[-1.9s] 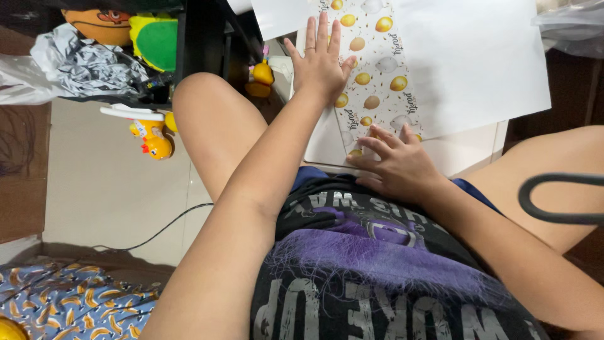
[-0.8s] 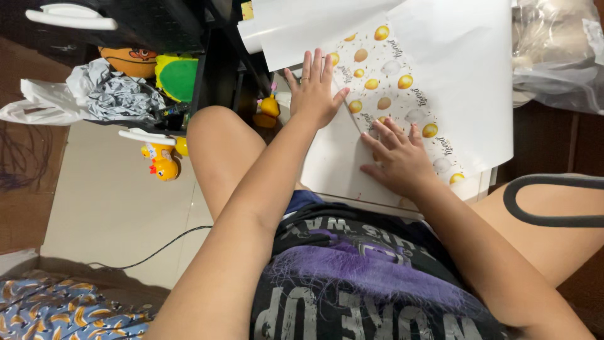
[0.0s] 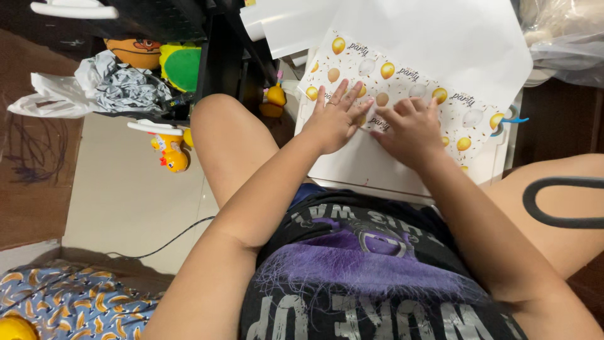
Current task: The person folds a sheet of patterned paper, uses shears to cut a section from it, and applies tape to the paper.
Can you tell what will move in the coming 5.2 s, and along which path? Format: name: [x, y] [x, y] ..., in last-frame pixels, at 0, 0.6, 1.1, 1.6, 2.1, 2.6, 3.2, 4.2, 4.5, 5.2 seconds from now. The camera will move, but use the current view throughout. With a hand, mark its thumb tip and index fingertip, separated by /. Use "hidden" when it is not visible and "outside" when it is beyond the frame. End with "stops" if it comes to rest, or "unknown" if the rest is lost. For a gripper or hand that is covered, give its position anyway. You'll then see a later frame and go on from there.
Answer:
balloon-patterned paper sheet: [415, 68] [418, 70] [423, 67] [425, 68] [420, 71] [405, 62] [393, 82] [397, 90] [396, 83] [401, 79]
left hand: [356, 126]/[369, 102] [321, 109]/[327, 77] [302, 101]/[304, 63] [325, 93]/[325, 59] [348, 109]/[344, 73] [318, 84]/[304, 45] [358, 124]/[354, 77] [366, 132]/[370, 91] [366, 126]/[369, 85] [367, 129]/[371, 85]
right hand: [374, 136]/[381, 114] [377, 139]/[375, 109] [392, 137]/[384, 113] [389, 138]/[383, 114] [376, 135]/[356, 118] [403, 159]/[382, 149] [409, 114]/[411, 100] [485, 101]/[495, 99] [486, 95]/[496, 81] [490, 97]/[498, 73]

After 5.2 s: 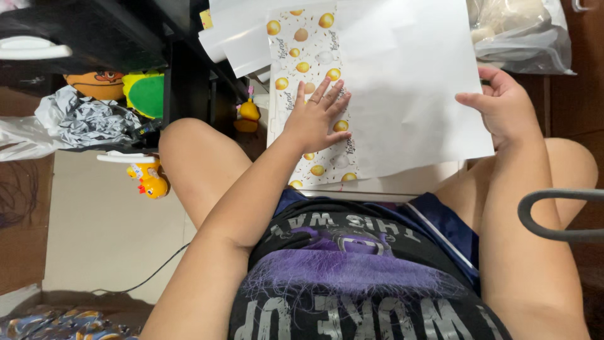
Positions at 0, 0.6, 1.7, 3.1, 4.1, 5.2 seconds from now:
balloon-patterned paper sheet: [376, 87] [340, 92] [337, 98] [337, 100] [342, 101] [343, 103]
left hand: [349, 138]/[348, 96] [351, 141]/[346, 90] [336, 125]/[337, 109] [343, 144]/[340, 90] [342, 151]/[344, 94] [340, 152]/[344, 93]
right hand: [461, 97]/[468, 72] [373, 132]/[371, 102] [365, 103]/[367, 79] [356, 123]/[362, 98] [350, 140]/[354, 112] [367, 59]/[393, 30]

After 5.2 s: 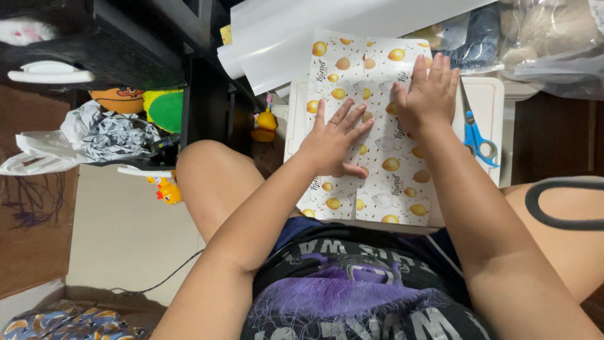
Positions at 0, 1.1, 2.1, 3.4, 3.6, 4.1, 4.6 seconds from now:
balloon-patterned paper sheet: [368, 127] [359, 108] [350, 111] [353, 110] [353, 110] [352, 111] [361, 92]
left hand: [364, 178]/[371, 118] [386, 147]/[390, 115] [392, 152]/[394, 111] [392, 151]/[393, 112] [391, 152]/[393, 114] [389, 152]/[392, 113] [355, 160]/[381, 135]
right hand: [396, 84]/[425, 56] [374, 135]/[386, 99] [417, 121]/[415, 125] [417, 197]/[414, 197] [418, 209]/[411, 205] [422, 193]/[420, 190] [384, 172]/[388, 144]

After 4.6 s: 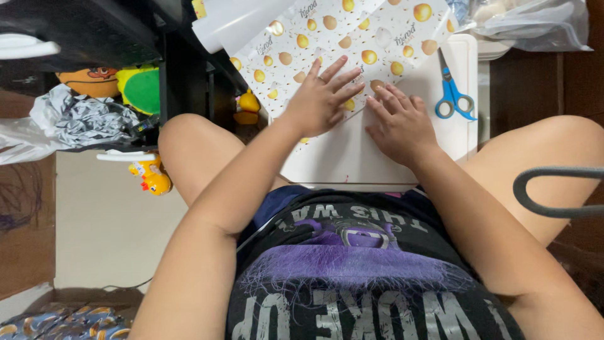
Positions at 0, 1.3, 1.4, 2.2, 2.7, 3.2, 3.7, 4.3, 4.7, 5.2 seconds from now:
balloon-patterned paper sheet: [342, 47] [348, 46] [348, 46] [337, 45] [327, 46] [326, 44] [321, 45] stops
left hand: [340, 119]/[364, 91] [341, 100]/[349, 71] [344, 103]/[349, 71] [333, 111]/[347, 73] [369, 106]/[371, 70] [368, 105]/[369, 68] [370, 107]/[375, 75] [370, 105]/[375, 73] [370, 105]/[375, 73] [372, 109]/[389, 101]
right hand: [370, 129]/[372, 99] [341, 111]/[349, 114] [350, 109]/[356, 110] [376, 103]/[380, 103] [376, 103]/[383, 102] [397, 100]/[407, 105] [377, 109]/[387, 108] [391, 108]/[397, 106] [420, 106]/[419, 104] [409, 103]/[416, 100]

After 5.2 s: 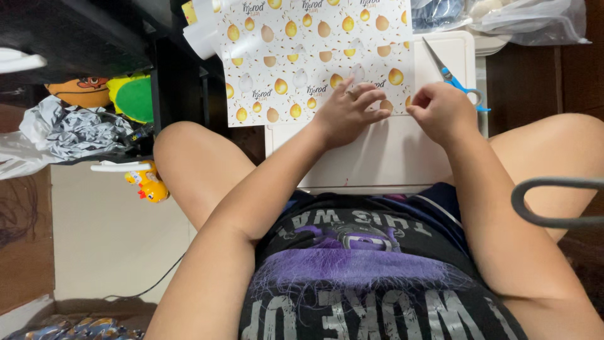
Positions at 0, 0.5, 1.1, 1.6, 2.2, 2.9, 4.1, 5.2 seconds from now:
balloon-patterned paper sheet: [317, 55] [322, 51] [327, 56] [333, 66] [333, 103] [331, 116] stops
white roll of wrapping paper: [202, 33] [202, 33] [202, 33] [202, 33] [202, 33] outside [211, 76] [211, 76]
roll of clear tape: hidden hidden hidden hidden hidden hidden outside [348, 147]
left hand: [371, 116]/[387, 108] [364, 115]/[371, 117] [315, 127]/[318, 126] [338, 136]/[334, 99] [343, 135]/[343, 90] [337, 17]/[328, 13] [325, 11]/outside [342, 159]/[343, 138]
right hand: [409, 109]/[416, 105] [403, 115]/[412, 112] [409, 117]/[411, 114] [356, 151]/[354, 117] [353, 174]/[351, 161] outside outside [372, 149]/[360, 143]

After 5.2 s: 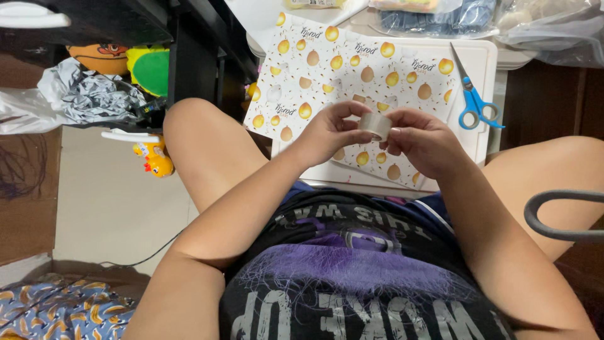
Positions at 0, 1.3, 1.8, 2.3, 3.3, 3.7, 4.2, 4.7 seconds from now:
roll of clear tape: [375, 126] [364, 132] [376, 118] [364, 127] [368, 115] [371, 125] stops
left hand: [368, 137]/[370, 116] [369, 144]/[374, 127] [375, 133]/[380, 107] [371, 140]/[377, 121] [371, 129]/[367, 112] [367, 138]/[367, 127] [364, 129]/[363, 125] [362, 124]/[366, 128]
right hand: [399, 130]/[386, 123] [374, 134]/[365, 133] [397, 122]/[384, 119] [375, 127]/[365, 127] [380, 119]/[377, 109] [371, 134]/[370, 126] [383, 123]/[377, 116] [385, 120]/[377, 114]

